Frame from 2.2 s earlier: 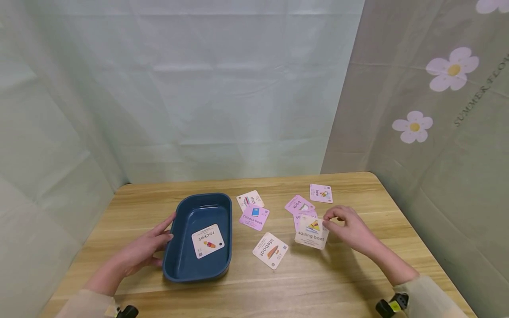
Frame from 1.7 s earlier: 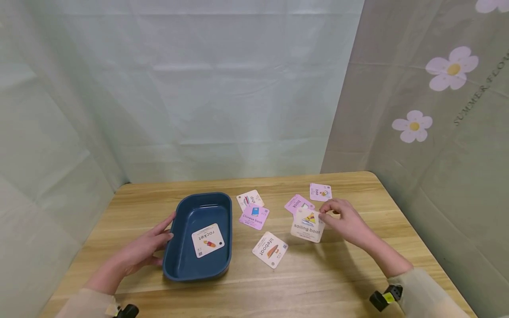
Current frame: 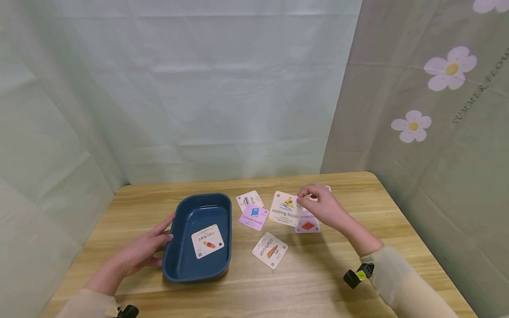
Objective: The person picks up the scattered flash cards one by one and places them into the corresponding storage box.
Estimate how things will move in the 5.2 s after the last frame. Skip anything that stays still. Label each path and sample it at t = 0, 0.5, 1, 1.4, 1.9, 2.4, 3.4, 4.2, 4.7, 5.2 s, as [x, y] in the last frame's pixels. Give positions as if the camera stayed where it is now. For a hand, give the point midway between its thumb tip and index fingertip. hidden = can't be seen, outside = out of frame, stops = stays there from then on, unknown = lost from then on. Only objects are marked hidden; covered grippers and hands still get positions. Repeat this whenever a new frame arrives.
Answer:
cream sailing boat flash card: [285, 208] [278, 206] [269, 203] [260, 201] [251, 200] [243, 200] [227, 202] [212, 210] [205, 221] [202, 231]
right hand: [290, 200] [282, 197] [272, 194] [263, 192] [254, 191] [246, 191] [230, 191] [214, 199] [203, 210] [199, 220]

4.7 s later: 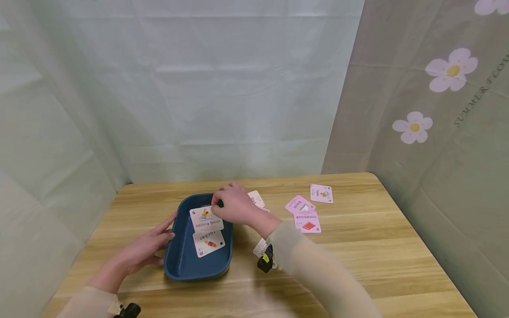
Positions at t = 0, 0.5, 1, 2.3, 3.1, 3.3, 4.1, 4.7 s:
cream sailing boat flash card: [206, 220] [204, 230] [203, 234] stops
right hand: [205, 209] [200, 219] [199, 223] [197, 208] [208, 200] [211, 200] [230, 194] [245, 191]

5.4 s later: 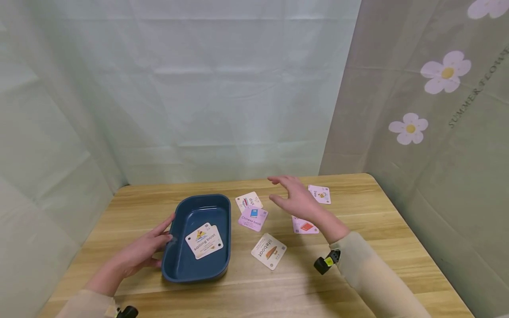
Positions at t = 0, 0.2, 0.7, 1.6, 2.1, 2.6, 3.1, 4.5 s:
right hand: [260, 188] [263, 187] [276, 184] [290, 187] [296, 189] [303, 195] [305, 198] [305, 212]

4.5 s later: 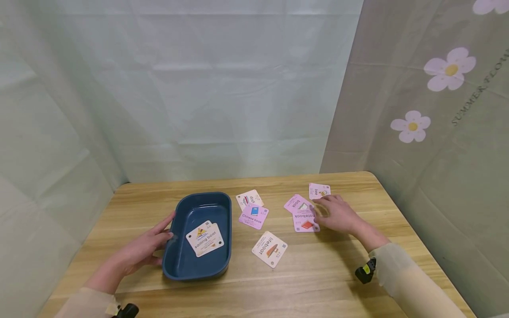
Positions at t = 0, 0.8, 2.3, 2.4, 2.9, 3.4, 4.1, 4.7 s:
right hand: [306, 211] [305, 219] [305, 220] [304, 221] [305, 221] [306, 221] [306, 219] [304, 217]

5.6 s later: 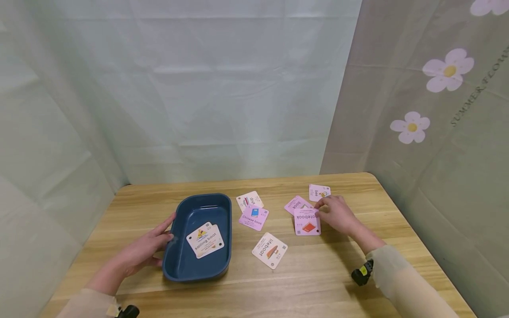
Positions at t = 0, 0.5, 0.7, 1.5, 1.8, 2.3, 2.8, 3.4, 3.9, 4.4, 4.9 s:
pink notebook flash card: [307, 223] [308, 222] [309, 222] [309, 222] [310, 223] [310, 221] [308, 215] [305, 207] [299, 202] [288, 201] [271, 198]
right hand: [308, 212] [310, 212] [311, 212] [312, 212] [313, 213] [314, 211] [314, 206] [311, 199] [305, 195] [293, 193] [276, 190]

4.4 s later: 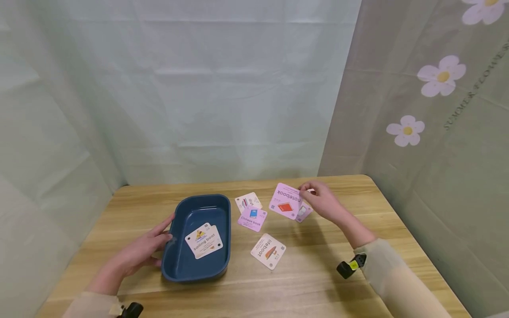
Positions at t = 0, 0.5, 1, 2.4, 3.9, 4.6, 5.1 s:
pink notebook flash card: [286, 201] [270, 199] [259, 195] [227, 200] [207, 226] [204, 242] [205, 251]
right hand: [291, 194] [275, 191] [265, 188] [231, 190] [208, 213] [202, 227] [201, 232]

